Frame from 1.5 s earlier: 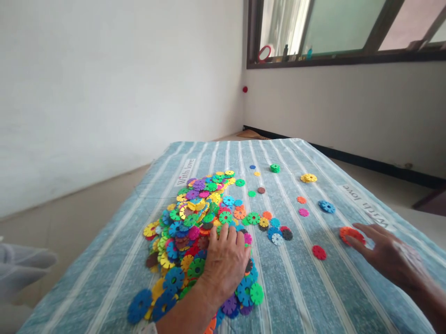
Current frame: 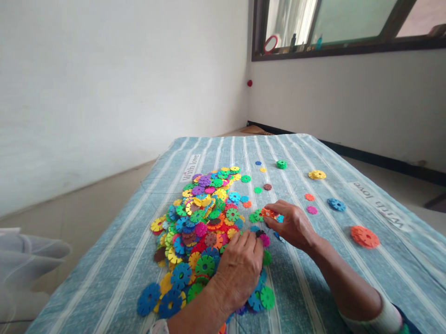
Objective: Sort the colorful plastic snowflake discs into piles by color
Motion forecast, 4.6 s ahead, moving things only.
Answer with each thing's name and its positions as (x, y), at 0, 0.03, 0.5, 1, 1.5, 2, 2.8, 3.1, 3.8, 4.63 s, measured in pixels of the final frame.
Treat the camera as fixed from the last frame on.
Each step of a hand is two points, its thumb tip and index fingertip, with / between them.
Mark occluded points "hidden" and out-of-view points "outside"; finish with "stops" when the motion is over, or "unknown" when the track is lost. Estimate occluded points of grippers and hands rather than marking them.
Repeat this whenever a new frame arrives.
orange snowflake disc: (270, 214) (271, 215) (351, 228) (366, 233) (371, 240) stops
orange snowflake disc: (222, 328) (222, 328) (222, 328) (222, 328) (222, 328) (222, 328) (222, 328) (222, 328) (234, 316) (257, 264)
left hand: (258, 249)/(261, 245) (257, 249)/(261, 245) (264, 249)/(268, 245) (289, 289)/(290, 286) (252, 234)/(253, 234) (174, 320)/(174, 290) (191, 307)/(189, 286) (182, 323)/(183, 302) (217, 322)/(200, 282) (218, 281)/(203, 252)
right hand: (268, 216)/(264, 214) (269, 217)/(265, 215) (343, 227)/(340, 222) (367, 239)/(370, 235) (317, 281)/(311, 275) outside (268, 301)/(266, 311) outside outside/(229, 308) (260, 274)/(258, 266)

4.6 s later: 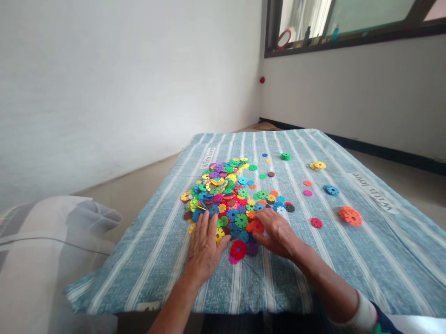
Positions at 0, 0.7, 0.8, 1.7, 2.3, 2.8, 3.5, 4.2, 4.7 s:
orange snowflake disc: (255, 226) (270, 199) (268, 200) (271, 198) (271, 197) (272, 198) (272, 197) (269, 196) (267, 193)
left hand: (226, 235)/(215, 216) (207, 241)/(201, 221) (206, 237)/(203, 220) (242, 207)/(239, 192) (257, 221)/(253, 204) (263, 227)/(263, 212) (242, 191)/(244, 193) (244, 186)/(246, 186) (257, 191)/(257, 200)
right hand: (256, 231)/(255, 225) (266, 204)/(267, 197) (264, 202)/(266, 197) (267, 201)/(268, 194) (267, 201)/(268, 194) (268, 200)/(268, 193) (268, 200)/(268, 193) (265, 199)/(264, 193) (263, 199)/(263, 190)

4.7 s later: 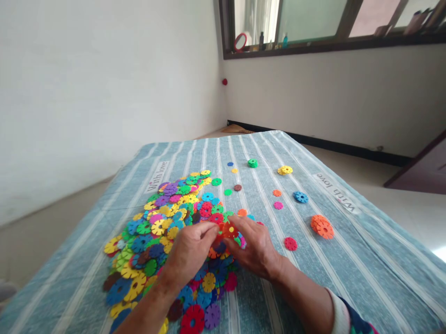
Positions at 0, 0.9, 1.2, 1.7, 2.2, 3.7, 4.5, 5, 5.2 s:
orange snowflake disc: (231, 229) (231, 238) (234, 236) (318, 227) (324, 228) (329, 248) stops
orange snowflake disc: (218, 236) (214, 242) (232, 234) (316, 229) (321, 223) (325, 238) stops
red snowflake disc: (217, 219) (217, 219) (217, 219) (217, 219) (217, 219) (223, 229) stops
left hand: (219, 228)/(221, 238) (212, 232)/(219, 226) (208, 226)/(213, 218) (220, 232)/(218, 221) (219, 233)/(218, 221) (215, 239)/(222, 232) (206, 234)/(211, 235) (200, 231)/(205, 234) (198, 231)/(203, 234)
right hand: (227, 239)/(226, 224) (226, 246)/(225, 234) (229, 243)/(229, 234) (311, 233)/(312, 223) (319, 231)/(326, 219) (232, 226)/(233, 229) (222, 230)/(225, 229) (221, 234)/(224, 230) (222, 236)/(223, 225)

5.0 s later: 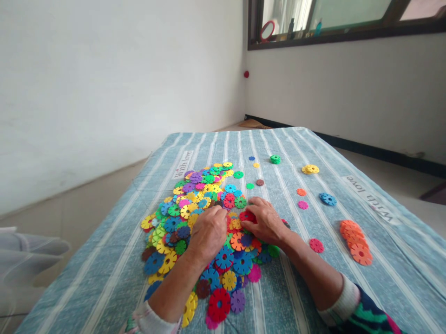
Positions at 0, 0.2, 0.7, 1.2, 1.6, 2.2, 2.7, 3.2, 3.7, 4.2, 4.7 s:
red snowflake disc: (247, 218) (248, 219) (253, 203) (254, 203) (247, 214) (242, 219) (282, 192) (279, 191) stops
red snowflake disc: (229, 200) (229, 200) (228, 200) (232, 199) (238, 213) (241, 220) (281, 193) (278, 192) stops
left hand: (224, 217)/(228, 221) (222, 217)/(226, 221) (227, 209)/(226, 209) (230, 203)/(230, 203) (238, 211)/(235, 206) (241, 220)/(244, 214) (251, 232)/(253, 225) (255, 248)/(257, 234) (252, 241)/(253, 232) (251, 241)/(253, 232) (248, 238)/(252, 229)
right hand: (243, 223)/(246, 220) (244, 225)/(245, 215) (252, 208)/(252, 200) (251, 207)/(251, 199) (241, 221)/(242, 207) (240, 228)/(236, 215) (278, 195)/(281, 189) (276, 194)/(280, 191) stops

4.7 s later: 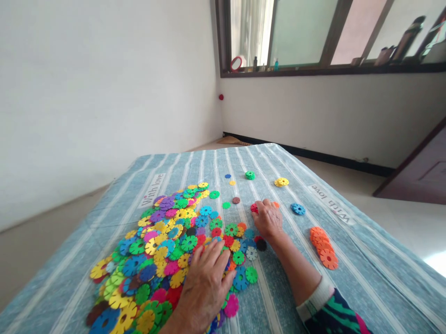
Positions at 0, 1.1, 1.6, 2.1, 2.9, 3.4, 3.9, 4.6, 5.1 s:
yellow snowflake disc: hidden hidden hidden hidden (191, 217) (193, 216) (197, 214) (195, 209) (166, 231)
left hand: (228, 267)/(231, 256) (235, 277)/(236, 263) (152, 252)/(153, 243) (154, 254)/(156, 256) (148, 247)/(154, 248) (148, 248)/(154, 253) (149, 247)/(155, 251) (146, 249)/(153, 253) (150, 247)/(157, 244)
right hand: (256, 211)/(257, 211) (257, 214)/(259, 213) (256, 216)/(258, 214) (257, 216)/(259, 214) (187, 218)/(191, 217) (195, 212)/(196, 214) (200, 208)/(199, 209) (195, 217)/(195, 210) (164, 239)/(162, 229)

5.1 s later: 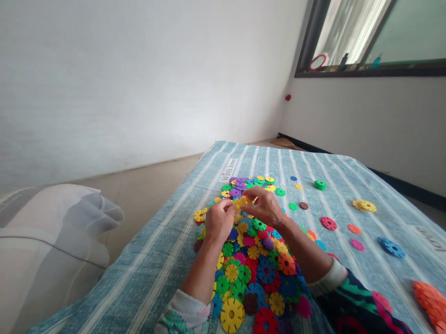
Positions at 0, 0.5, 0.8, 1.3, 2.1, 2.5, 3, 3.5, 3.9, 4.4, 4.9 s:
yellow snowflake disc: (245, 200) (243, 204) (244, 203) (324, 189) (357, 198) (356, 201) (361, 205) (366, 210) (365, 208) (359, 202) (351, 196)
yellow snowflake disc: (236, 205) (240, 205) (243, 204) (323, 191) (356, 199) (355, 201) (360, 206) (363, 207) (362, 206) (357, 201) (349, 195)
left hand: (233, 207)/(236, 208) (238, 206)/(237, 204) (239, 204)/(237, 201) (246, 203)/(240, 202) stops
right hand: (244, 206)/(242, 197) (239, 210)/(237, 203) (239, 208)/(238, 203) (321, 194)/(318, 184) (353, 199)/(358, 193) (356, 205)/(354, 200) (356, 210)/(356, 198) (366, 217)/(365, 203) (361, 215)/(362, 202) (353, 207)/(355, 194) (349, 203)/(347, 189)

